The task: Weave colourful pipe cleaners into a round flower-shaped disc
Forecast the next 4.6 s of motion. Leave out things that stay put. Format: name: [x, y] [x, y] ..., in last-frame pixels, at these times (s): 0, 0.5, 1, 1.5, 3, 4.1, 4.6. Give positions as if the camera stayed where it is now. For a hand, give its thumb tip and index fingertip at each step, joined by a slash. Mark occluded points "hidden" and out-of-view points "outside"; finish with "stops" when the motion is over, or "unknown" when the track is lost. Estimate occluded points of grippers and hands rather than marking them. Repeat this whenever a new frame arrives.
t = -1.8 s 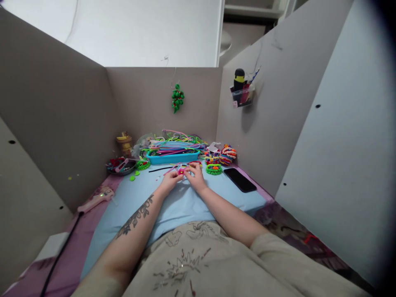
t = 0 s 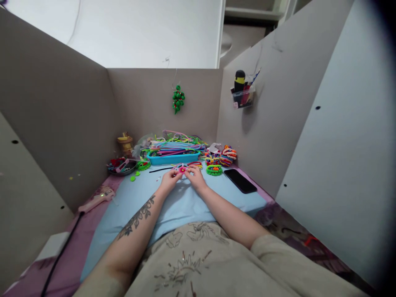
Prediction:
left hand: [183, 174]/[181, 178] [182, 173]/[181, 177] [180, 171]/[181, 175] [181, 171]/[181, 175] [182, 173]/[178, 169] unknown
right hand: [185, 172]/[185, 174] [185, 171]/[186, 173] [185, 172]/[186, 175] [185, 171]/[186, 173] [184, 173]/[183, 174] [180, 164]/[182, 169] [181, 172]/[177, 166]

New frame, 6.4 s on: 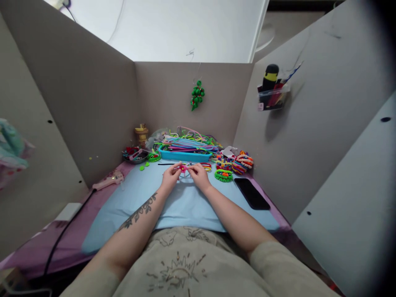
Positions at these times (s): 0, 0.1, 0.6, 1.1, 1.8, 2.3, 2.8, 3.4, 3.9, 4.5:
pink and white woven pipe cleaner disc: [183, 170] [181, 168] [180, 164] [181, 166] [179, 163] [183, 165] stops
pink pipe cleaner: [187, 167] [187, 167] [185, 171] [183, 170] [183, 174] [171, 176] [170, 182] [171, 187] [175, 188] [177, 186]
left hand: [182, 170]/[181, 163] [180, 168]/[178, 162] [180, 168]/[173, 158] [184, 172]/[177, 159] [179, 169]/[172, 161] [182, 171]/[177, 164] [182, 170]/[177, 163] [181, 170]/[176, 163] [183, 171]/[178, 164] [185, 171]/[179, 164]
right hand: [190, 168]/[188, 169] [190, 169]/[187, 168] [188, 174]/[187, 176] [188, 174]/[188, 177] [188, 169]/[185, 173] [182, 171]/[179, 169] [183, 173]/[180, 170] [183, 173]/[180, 170] [184, 169]/[183, 169] [188, 167]/[186, 170]

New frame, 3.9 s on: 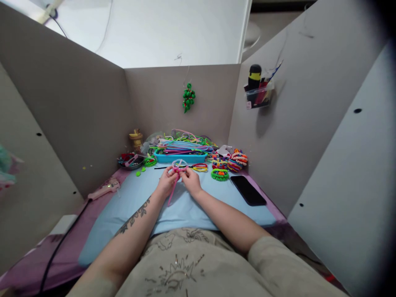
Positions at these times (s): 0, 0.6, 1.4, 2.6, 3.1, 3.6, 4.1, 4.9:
pink pipe cleaner: [172, 191] [174, 189] [187, 170] [193, 163] [195, 165] [195, 164] [192, 177] [192, 170]

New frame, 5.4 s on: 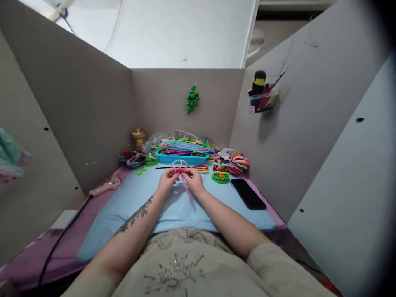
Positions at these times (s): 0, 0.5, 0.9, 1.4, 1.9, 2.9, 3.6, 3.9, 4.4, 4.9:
pink and white woven pipe cleaner disc: [179, 167] [175, 165] [179, 166] [181, 168] [182, 170] [182, 173] [178, 168] [171, 167] [180, 174] [183, 176]
pink pipe cleaner: [187, 187] [187, 184] [187, 187] [183, 184] [181, 182] [176, 186] [178, 186] [181, 171] [184, 174] [184, 174]
right hand: [183, 173]/[183, 173] [182, 172]/[181, 179] [180, 173]/[180, 180] [186, 170]/[185, 169] [185, 172]/[182, 174] [190, 170]/[187, 174] [179, 182]/[173, 184] [186, 175]/[181, 173] [186, 176]/[183, 176] [186, 174]/[186, 175]

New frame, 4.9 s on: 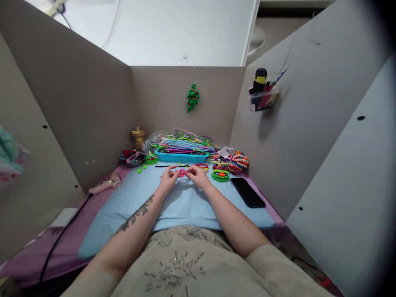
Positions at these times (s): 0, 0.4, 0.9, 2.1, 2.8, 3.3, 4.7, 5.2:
pink and white woven pipe cleaner disc: [183, 174] [185, 169] [182, 170] [179, 169] stops
pink pipe cleaner: [184, 172] [185, 168] [182, 169] [179, 169] [180, 168] [180, 166] [179, 168] [179, 169]
left hand: [181, 172]/[178, 167] [181, 173]/[177, 171] [184, 174]/[184, 175] [183, 173]/[183, 174] [183, 173]/[182, 173] [183, 172]/[181, 172] [180, 171]/[178, 175] [182, 171]/[178, 176]

